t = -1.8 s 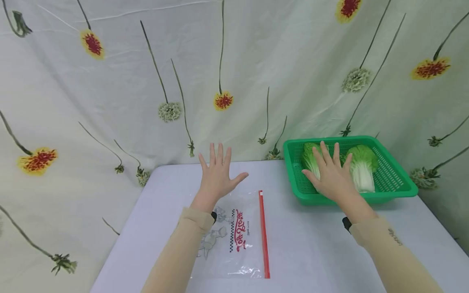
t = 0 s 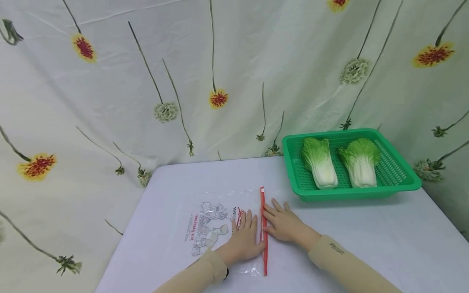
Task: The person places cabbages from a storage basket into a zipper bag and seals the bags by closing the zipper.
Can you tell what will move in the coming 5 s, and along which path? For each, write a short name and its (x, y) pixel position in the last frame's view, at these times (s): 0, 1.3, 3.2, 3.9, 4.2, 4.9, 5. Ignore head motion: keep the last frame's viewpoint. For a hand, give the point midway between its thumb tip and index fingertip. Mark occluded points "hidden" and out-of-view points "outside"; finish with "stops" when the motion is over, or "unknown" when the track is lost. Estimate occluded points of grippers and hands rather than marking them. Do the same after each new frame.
clear zipper bag with red seal: (222, 231) (224, 227) (237, 212) (239, 211) (241, 208) (248, 221) (249, 223)
green and white cabbage: (320, 163) (320, 163) (316, 162) (320, 147) (315, 119) (228, 203) (233, 210)
left hand: (252, 229) (220, 214) (223, 209) (224, 207) (227, 205) unknown
right hand: (254, 220) (251, 224) (312, 171) (316, 156) (310, 136) (243, 194) (247, 196)

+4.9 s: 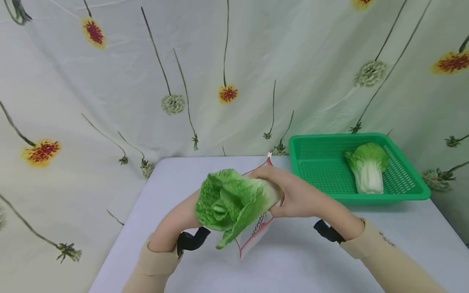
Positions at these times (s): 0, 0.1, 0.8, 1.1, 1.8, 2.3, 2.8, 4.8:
clear zipper bag with red seal: (255, 222) (256, 224) (265, 204) (266, 207) (255, 211) (245, 181) (252, 196) (256, 200)
green and white cabbage: (238, 203) (242, 211) (262, 198) (264, 202) (253, 215) (247, 193) (251, 209) (247, 209)
right hand: (251, 194) (254, 196) (269, 202) (256, 203) (261, 185) (269, 157) (270, 173) unknown

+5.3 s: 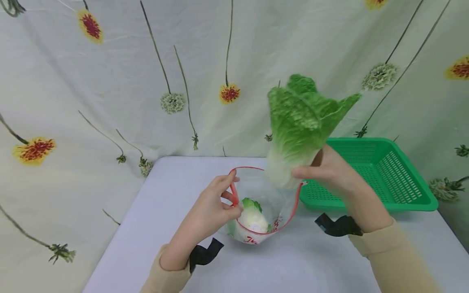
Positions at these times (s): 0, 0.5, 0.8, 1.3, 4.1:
clear zipper bag with red seal: (260, 208) (254, 227) (251, 222) (246, 216) (248, 200)
green and white cabbage: (251, 220) (247, 231) (243, 232) (239, 231) (243, 219)
green and white cabbage: (300, 130) (240, 190) (248, 199) (244, 195) (248, 181)
left hand: (228, 188) (222, 191) (221, 190) (207, 187) (189, 168)
right hand: (279, 154) (247, 190) (256, 199) (250, 187) (292, 158)

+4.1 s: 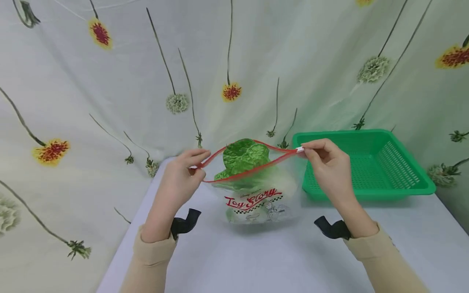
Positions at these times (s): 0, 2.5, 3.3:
clear zipper bag with red seal: (253, 189) (259, 190) (279, 191)
green and white cabbage: (249, 207) hidden (269, 201)
green and white cabbage: (253, 169) (291, 192) (295, 188)
left hand: (196, 162) (279, 166) unknown
right hand: (293, 148) (288, 160) (323, 159)

